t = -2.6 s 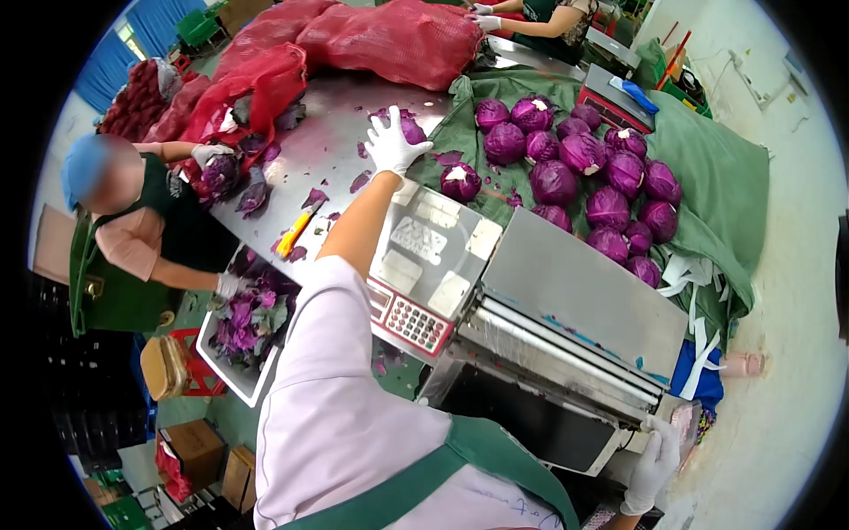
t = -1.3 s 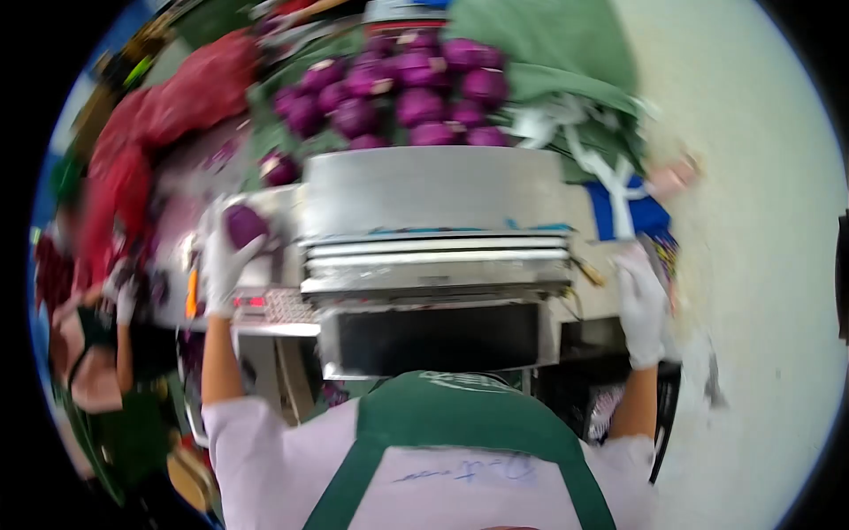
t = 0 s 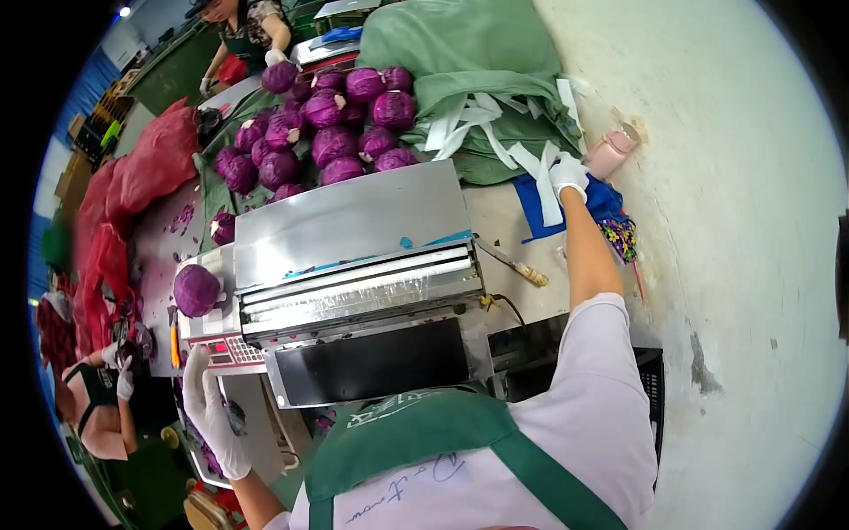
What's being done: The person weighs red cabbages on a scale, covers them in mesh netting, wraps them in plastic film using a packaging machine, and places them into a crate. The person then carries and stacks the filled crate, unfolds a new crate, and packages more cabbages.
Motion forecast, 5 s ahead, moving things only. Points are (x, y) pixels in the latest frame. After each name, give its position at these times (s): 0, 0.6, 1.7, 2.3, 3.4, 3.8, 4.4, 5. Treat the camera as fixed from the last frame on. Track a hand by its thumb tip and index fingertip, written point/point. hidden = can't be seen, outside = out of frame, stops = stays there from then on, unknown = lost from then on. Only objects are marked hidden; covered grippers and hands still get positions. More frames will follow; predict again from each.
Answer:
red cabbage: (196, 290) (196, 290) (196, 290) (196, 290) (259, 424) (321, 400) (322, 239) (305, 240)
white foam net sleeve: (550, 179) (529, 132) (295, 440) (189, 311) (276, 409) (323, 385) (328, 240) (309, 240)
left hand: (206, 372)/(196, 349) (229, 347)/(221, 329) (220, 365)/(213, 364) (162, 318)/(165, 315) (208, 383)/(214, 377) (237, 363)/(244, 327) (289, 196)/(310, 200) (242, 289)/(244, 274)
right hand: (556, 160)/(561, 157) (516, 134)/(526, 129) (218, 362)/(217, 341) (175, 286)/(191, 279) (264, 330)/(261, 340) (347, 344)/(312, 350) (329, 179)/(333, 185) (414, 242)/(389, 227)

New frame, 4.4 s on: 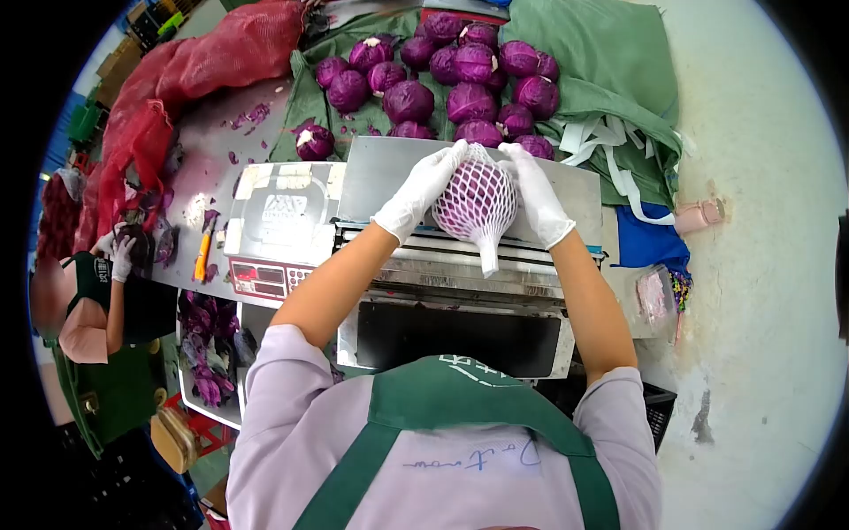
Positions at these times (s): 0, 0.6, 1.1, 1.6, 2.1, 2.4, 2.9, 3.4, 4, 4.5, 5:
red cabbage: (474, 201) (476, 200) (476, 200) (472, 194) (479, 352) (481, 362) (487, 368) (479, 389) (392, 479) (528, 495) (629, 446)
white foam net sleeve: (474, 204) (476, 201) (476, 201) (472, 196) (479, 351) (481, 360) (486, 367) (478, 387) (391, 477) (527, 494) (628, 445)
clear plastic film: hidden hidden (468, 276) (476, 219) (449, 304) (467, 332) (481, 368) (478, 386) (395, 466) (524, 490) (627, 443)
left hand: (461, 144)/(472, 156) (363, 224)/(375, 208) (392, 273)/(400, 271) (464, 232)/(469, 151) (465, 313)/(483, 355) (454, 376)/(451, 357) (381, 343)/(399, 345) (459, 377)/(473, 375) (415, 462)/(454, 449) (563, 493)/(567, 473) (658, 440)/(653, 439)
right hand: (511, 147)/(498, 151) (583, 246)/(573, 226) (546, 292)/(550, 293) (499, 208)/(501, 147) (514, 355)/(495, 348) (517, 366)/(495, 370) (580, 360)/(571, 373) (491, 396)/(492, 389) (410, 452)/(389, 447) (561, 506)/(563, 485) (618, 520)/(618, 500)

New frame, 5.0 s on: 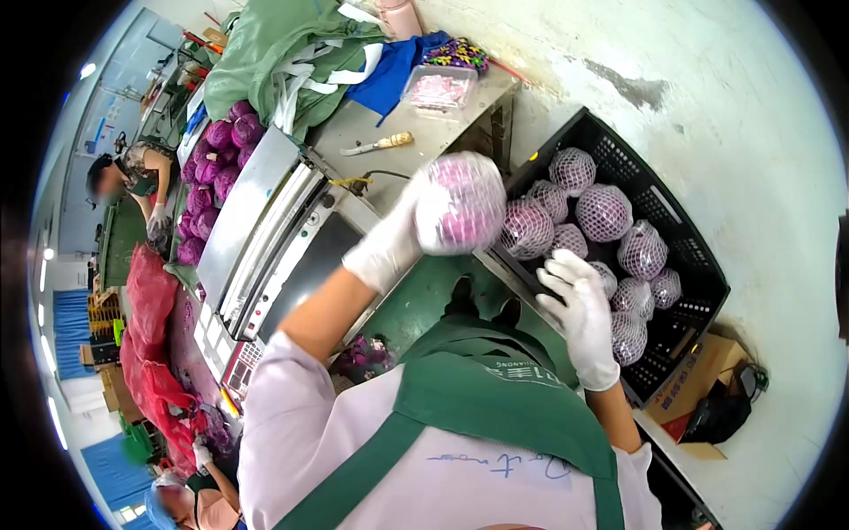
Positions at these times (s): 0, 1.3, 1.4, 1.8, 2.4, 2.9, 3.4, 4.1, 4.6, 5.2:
red cabbage: (459, 203) (377, 97) (377, 97) (377, 97) (377, 97) (377, 97) hidden hidden hidden hidden
white foam net sleeve: (459, 203) (377, 97) (377, 97) (377, 97) (377, 97) (377, 97) hidden hidden hidden hidden
clear plastic film: (459, 203) (377, 97) (377, 97) (377, 97) (377, 97) (377, 97) hidden hidden hidden hidden
black crate of wrapped cabbages: (610, 252) (601, 257) (602, 256) (604, 256) (606, 259) (601, 259) (605, 364) (597, 343) (597, 363) (585, 378)
left hand: (427, 163)/(465, 166) (586, 232)/(624, 201) (581, 246)/(626, 215) (604, 292)/(651, 270) (563, 179)/(564, 144) (536, 161)/(534, 166) (624, 186)/(613, 199) (703, 197)/(693, 203) (695, 350)/(690, 349) (686, 364)/(678, 364)
right hand: (583, 277)/(565, 256) (657, 380)/(684, 375) (657, 379)/(684, 376) (656, 380)/(682, 376) (669, 377)/(688, 373) (690, 360)/(683, 354) (575, 518)/(590, 509) (455, 404)/(468, 427) (489, 329)/(485, 347) (491, 344)/(486, 360)

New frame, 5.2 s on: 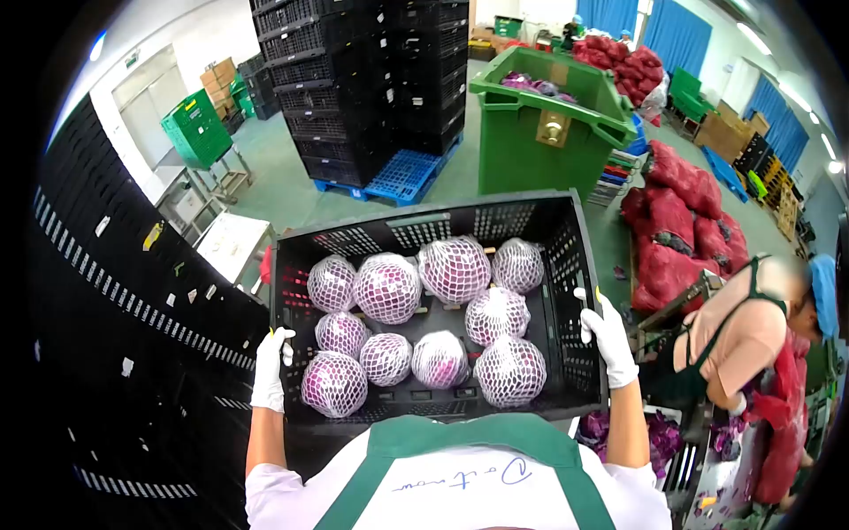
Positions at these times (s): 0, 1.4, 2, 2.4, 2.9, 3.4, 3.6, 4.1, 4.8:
black crate of wrapped cabbages: (431, 318) (389, 229) (358, 241) (362, 261) (365, 261) (368, 262) (370, 261) (370, 261) hidden
left hand: (280, 326)/(291, 333) (274, 283)/(285, 291) (259, 287)/(267, 293) (288, 323)/(296, 330) (300, 323)/(303, 337) (304, 298)/(305, 316) (282, 272)/(287, 286) (133, 407)/(139, 415) unknown
right hand: (584, 311)/(579, 292) (459, 165)/(454, 166) (431, 183)/(431, 187) (413, 200)/(420, 204) (436, 209)/(453, 194) (437, 235)/(446, 237) (401, 238)/(407, 245) (322, 219)/(323, 232) (194, 297)/(200, 306)

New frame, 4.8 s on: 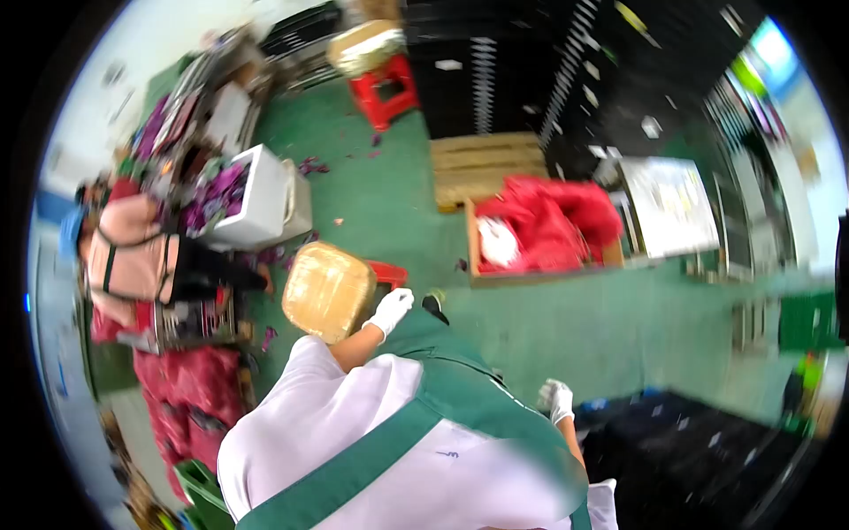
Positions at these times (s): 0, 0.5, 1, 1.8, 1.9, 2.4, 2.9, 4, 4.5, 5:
left hand: (411, 297)/(412, 293) (318, 266)/(319, 262) (304, 200)/(305, 202) (250, 96)/(250, 98) (249, 75)/(250, 76) (251, 60)/(251, 63) (262, 26)/(264, 26) outside (281, 24)/(278, 24) (270, 17)/(276, 11)
right hand: (554, 381)/(548, 379) (467, 223)/(462, 230) (395, 115)/(393, 121) (303, 51)/(304, 54) (306, 40)/(307, 44) (309, 25)/(312, 28) (298, 19)/(298, 19) (299, 24)/(302, 25) outside outside

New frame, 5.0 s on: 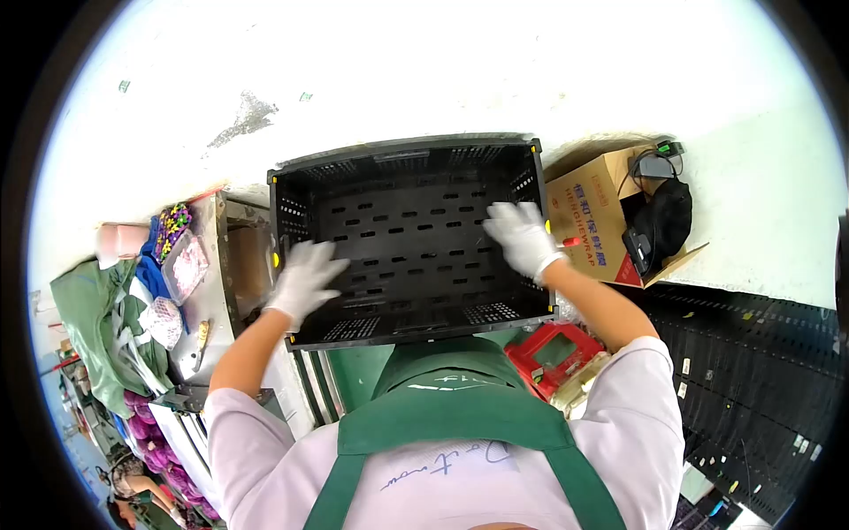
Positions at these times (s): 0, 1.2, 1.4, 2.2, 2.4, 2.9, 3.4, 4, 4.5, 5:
red cabbage: (162, 321) (155, 361) (155, 361) (355, 232) (338, 233) hidden hidden hidden hidden hidden
white foam net sleeve: (162, 321) (155, 361) (155, 361) (355, 232) (338, 233) hidden hidden hidden hidden hidden
clear plastic film: (162, 321) (155, 361) (155, 361) (355, 232) (338, 233) hidden hidden hidden hidden hidden
black folding crate: (411, 241) (342, 284) stops
red cabbage: hidden (199, 520) (199, 520) (199, 520) (199, 520) (199, 520) (199, 520) (202, 525) outside outside
left hand: (357, 294)/(364, 261) outside outside (193, 522)/(193, 505) (206, 527)/(196, 509) outside outside outside outside outside
right hand: (503, 245)/(489, 226) (149, 396)/(135, 364) (149, 393)/(135, 370) (329, 222)/(335, 225) (311, 226)/(320, 226) (158, 438)/(138, 434) (141, 501)/(132, 492) (146, 504)/(141, 493) (155, 512)/(150, 505) (129, 447)/(128, 444)

